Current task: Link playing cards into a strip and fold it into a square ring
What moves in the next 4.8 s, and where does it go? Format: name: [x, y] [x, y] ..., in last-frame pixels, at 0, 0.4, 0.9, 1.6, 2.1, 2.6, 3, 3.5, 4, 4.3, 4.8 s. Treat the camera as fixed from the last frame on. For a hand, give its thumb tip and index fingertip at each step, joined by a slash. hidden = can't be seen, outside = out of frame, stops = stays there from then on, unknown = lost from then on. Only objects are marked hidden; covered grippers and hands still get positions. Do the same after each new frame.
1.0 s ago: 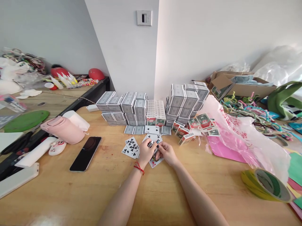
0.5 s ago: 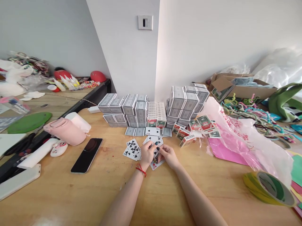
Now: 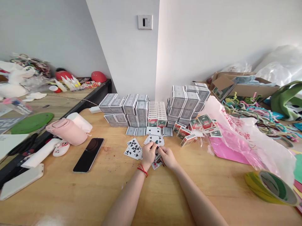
folded playing card strip: [157, 148] [158, 149] [158, 145] [158, 145] [158, 143] [157, 144] [158, 144] [159, 149] [158, 146] [160, 145] [162, 142]
left hand: [157, 144]/[154, 151] [157, 144]/[155, 151] [153, 142]/[154, 147] [155, 142]/[155, 147] [154, 143]/[155, 139] [154, 143]/[155, 141] [153, 142]/[154, 141] [156, 144]/[161, 143] [153, 140]/[161, 143] [155, 142]/[160, 138] [155, 143]/[153, 137]
right hand: [157, 148]/[160, 155] [158, 148]/[161, 156] [161, 145]/[160, 146] [161, 145]/[161, 148] [162, 145]/[160, 141] [161, 146]/[160, 140] [164, 146]/[162, 139] [164, 145]/[161, 141] [164, 145]/[163, 143] [168, 143]/[167, 142] [168, 141]/[169, 143]

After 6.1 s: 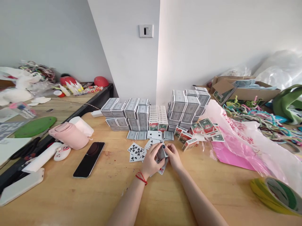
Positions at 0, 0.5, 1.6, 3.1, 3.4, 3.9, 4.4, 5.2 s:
left hand: [164, 158]/[163, 144] [163, 158]/[163, 144] [162, 157]/[162, 144] [163, 160]/[162, 147] [163, 155]/[161, 143] [159, 152]/[161, 146] [160, 154]/[161, 146] [161, 157]/[159, 144]
right hand: [165, 147]/[166, 148] [164, 146]/[165, 149] [163, 148]/[167, 151] [162, 152]/[162, 142] [162, 152]/[165, 141] [160, 156]/[163, 142] [163, 150]/[166, 141] [166, 153]/[163, 142]

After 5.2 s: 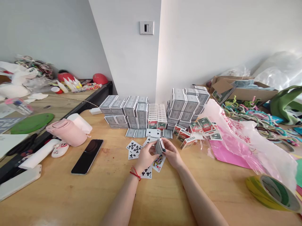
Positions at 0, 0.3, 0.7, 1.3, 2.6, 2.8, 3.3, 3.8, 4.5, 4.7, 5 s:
left hand: [160, 155]/[158, 142] [156, 153]/[157, 141] [154, 152]/[156, 141] [154, 152]/[157, 142] [154, 152]/[156, 141] [154, 152]/[156, 141] [159, 154]/[160, 142] [157, 150]/[156, 147] [159, 150]/[158, 153] [158, 150]/[158, 155] [156, 150]/[158, 154]
right hand: [165, 151]/[162, 140] [164, 146]/[162, 139] [163, 146]/[158, 143] [164, 148]/[164, 150] [160, 149]/[159, 145] [160, 150]/[158, 147] [163, 147]/[162, 146] [162, 148]/[160, 154] [162, 148]/[161, 156] [162, 148]/[161, 158] [162, 148]/[163, 159]

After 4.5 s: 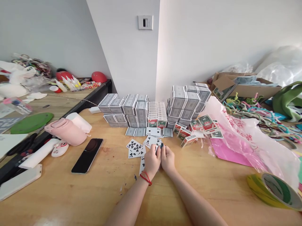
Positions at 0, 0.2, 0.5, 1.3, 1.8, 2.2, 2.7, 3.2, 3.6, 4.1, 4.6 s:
folded playing card strip: [159, 149] [159, 150] [160, 150] [158, 148] [163, 148] [152, 137] [132, 130] stops
ten of clubs card: [134, 146] [134, 146] [134, 146] [134, 146] [134, 146] [134, 146] [134, 146] [137, 147] [138, 147] [141, 146] [141, 144]
left hand: [159, 148]/[159, 151] [158, 148]/[158, 153] [156, 148]/[158, 153] [151, 147]/[155, 151] [160, 149]/[160, 156] [149, 142]/[151, 148] [136, 132]/[136, 137] [138, 150]/[134, 143] [137, 151]/[132, 141] [143, 148]/[137, 138] [144, 148]/[141, 137]
right hand: [162, 146]/[161, 155] [162, 147]/[161, 156] [162, 146]/[164, 157] [164, 144]/[162, 152] [169, 142]/[166, 151] [163, 144]/[161, 146] [164, 143]/[162, 145] [159, 146]/[161, 141] [159, 148]/[161, 141] [156, 150]/[160, 143] [163, 146]/[167, 141]

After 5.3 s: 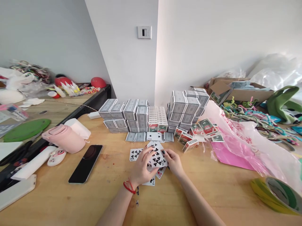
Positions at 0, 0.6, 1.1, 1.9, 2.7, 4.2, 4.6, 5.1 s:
left hand: [156, 167]/[156, 153] [151, 155]/[151, 149] [150, 154]/[150, 150] [151, 153]/[151, 156] [150, 154]/[151, 155] [150, 154]/[152, 156] [149, 153]/[152, 157] [152, 155]/[153, 159]
right hand: [164, 152]/[161, 153] [161, 155]/[160, 155] [162, 155]/[160, 157] [161, 155]/[162, 159] stops

